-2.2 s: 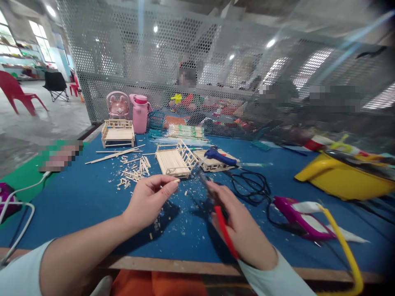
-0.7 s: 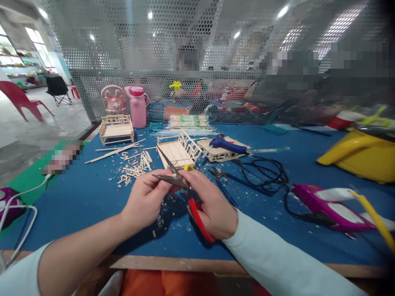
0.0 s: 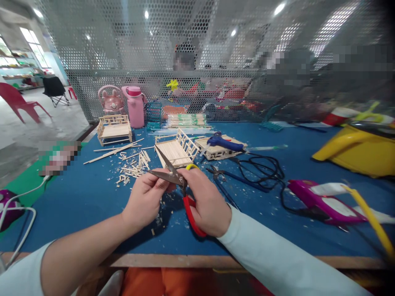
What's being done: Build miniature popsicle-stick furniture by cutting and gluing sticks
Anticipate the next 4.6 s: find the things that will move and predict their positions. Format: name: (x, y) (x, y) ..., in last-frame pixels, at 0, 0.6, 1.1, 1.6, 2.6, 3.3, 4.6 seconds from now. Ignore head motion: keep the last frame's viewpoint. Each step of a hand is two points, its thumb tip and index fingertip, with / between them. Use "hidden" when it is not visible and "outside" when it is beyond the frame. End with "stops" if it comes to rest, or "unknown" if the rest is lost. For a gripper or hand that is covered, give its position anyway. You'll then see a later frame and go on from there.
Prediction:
left hand: (191, 175)/(189, 184) (187, 177)/(189, 183) (188, 176)/(188, 186) (190, 178)/(185, 193) (181, 173)/(183, 190) (183, 175)/(184, 193) (186, 178)/(185, 179)

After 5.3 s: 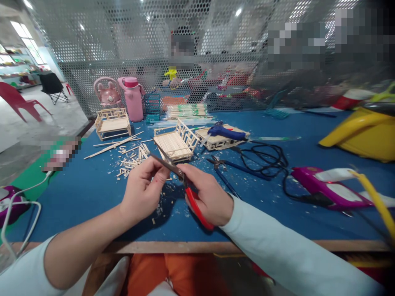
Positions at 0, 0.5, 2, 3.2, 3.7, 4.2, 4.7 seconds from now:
scissors with red and yellow handles: (187, 185) (230, 184) (264, 182) stops
miniature stick bed with railings: (176, 141) (176, 141) (176, 143) (177, 159) (180, 160) (179, 157) (178, 156)
short wooden stick piece: hidden (169, 163) (180, 159) (178, 165) (181, 165) (177, 160) (173, 156)
left hand: (182, 169)/(184, 174) (183, 163)/(186, 172) (184, 166)/(181, 154) (196, 167)/(195, 174) (195, 167)/(196, 174) (187, 151)/(188, 164) (190, 166)/(193, 165)
right hand: (198, 190)/(183, 175) (234, 194)/(231, 177) (200, 157)/(200, 163) (199, 160)/(196, 167) (200, 164)/(197, 172) (195, 147)/(196, 156) (192, 153)/(191, 161)

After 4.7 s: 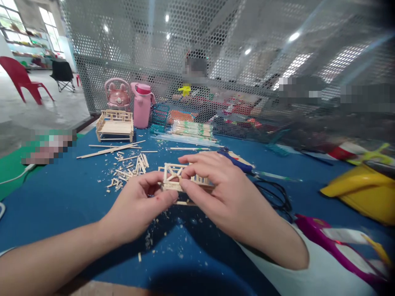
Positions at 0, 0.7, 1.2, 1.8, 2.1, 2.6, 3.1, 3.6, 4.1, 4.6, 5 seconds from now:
miniature stick bed with railings: (183, 181) (187, 183) (185, 184) (191, 172) (191, 173) (192, 174) (189, 177) stops
short wooden stick piece: (176, 176) (181, 181) (179, 180) (243, 174) (234, 175) (220, 177) (192, 173) (179, 175) (180, 177) (177, 177) (175, 176)
left hand: (194, 193)/(195, 190) (198, 195)/(198, 192) (196, 187)/(192, 197) (199, 179)/(192, 190) (200, 183)/(191, 189) (199, 186)/(197, 184) (197, 184)/(196, 181) (197, 185)/(199, 180) (197, 187)/(198, 191) (191, 180)/(188, 196) (194, 183)/(184, 197)
right hand: (198, 178)/(195, 187) (203, 177)/(197, 186) (200, 180)/(197, 190) (258, 174)/(251, 191) (236, 181)/(221, 191) (230, 183)/(229, 169) (213, 180)/(206, 175) (202, 181)/(196, 184) (201, 181)/(198, 188) (198, 187)/(189, 186) (196, 190)/(185, 186)

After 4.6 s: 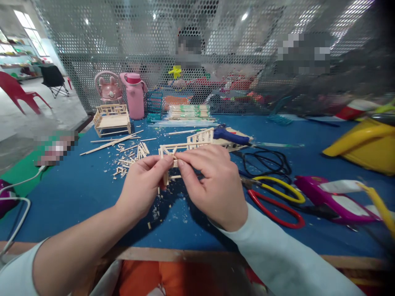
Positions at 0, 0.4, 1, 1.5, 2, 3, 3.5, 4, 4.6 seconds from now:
left hand: (188, 157)/(187, 171) (190, 159)/(183, 172) (188, 159)/(186, 173) (191, 163)/(193, 164) (191, 165)/(194, 165) (193, 165)/(195, 167) (192, 164)/(195, 169) (190, 164)/(192, 172) (190, 164)/(186, 146)
right hand: (194, 162)/(187, 163) (193, 164)/(183, 163) (192, 164)/(185, 168) (194, 162)/(191, 164) (195, 163)/(192, 159) (201, 159)/(190, 144) (200, 159)/(187, 130) (197, 162)/(189, 136) (196, 163)/(190, 139)

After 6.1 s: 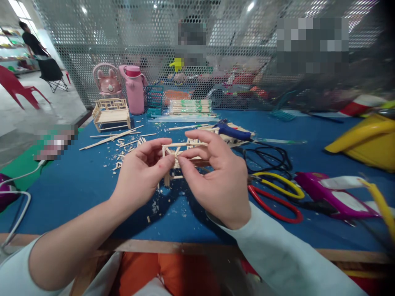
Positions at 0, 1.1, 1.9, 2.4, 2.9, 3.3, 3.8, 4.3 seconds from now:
miniature stick bed with railings: (186, 156) (186, 156) (187, 155) (190, 158) (188, 150) (182, 143) (190, 156) (185, 143)
short wooden stick piece: (176, 153) (175, 153) (173, 149) (177, 155) (174, 145) (167, 135) (176, 150) (177, 156)
blue hot glue gun: (233, 132) (233, 132) (228, 129) (227, 128) (272, 102) (253, 121) (252, 121) (252, 106)
left hand: (193, 158)/(188, 145) (190, 161)/(175, 135) (189, 156)/(174, 134) (192, 161)/(178, 141) (190, 147)/(176, 133) (185, 137)/(171, 128) (190, 152)/(174, 141) (192, 161)/(183, 149)
right hand: (198, 159)/(196, 138) (198, 161)/(196, 141) (224, 145)/(232, 126) (240, 143)/(236, 134) (266, 115)/(267, 117) (276, 135)/(255, 150) (279, 135)/(246, 149) (275, 118)/(248, 130)

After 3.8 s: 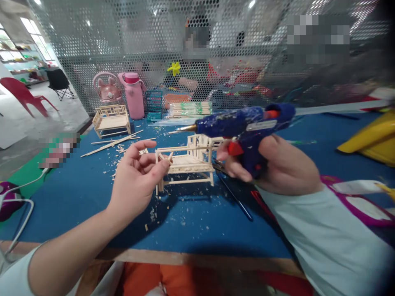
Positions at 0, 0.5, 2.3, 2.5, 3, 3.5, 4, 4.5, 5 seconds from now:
miniature stick bed with railings: (185, 162) (182, 148) (179, 147) (179, 147) (179, 147) (178, 146) (176, 146) (168, 145) (170, 146)
short wooden stick piece: (170, 156) (175, 161) (169, 156) (169, 157) (169, 155) (169, 156) (164, 156) (157, 152) (161, 154)
blue hot glue gun: (246, 126) (248, 110) (227, 161) (227, 161) (225, 160) (225, 163) (210, 166) (228, 139) (227, 149)
left hand: (184, 158)/(169, 147) (190, 166)/(180, 154) (184, 160)/(181, 158) (184, 160)/(179, 158) (183, 160)/(179, 158) (184, 161)/(178, 159) (184, 161)/(175, 158) (176, 152)/(169, 152) (177, 156)/(172, 153)
right hand: (271, 141)/(241, 155) (270, 121)/(244, 135) (233, 176)/(219, 174) (233, 175)/(219, 177) (232, 175)/(217, 172) (233, 178)/(219, 169) (236, 185)/(222, 160) (249, 147)/(222, 154) (239, 160)/(226, 169)

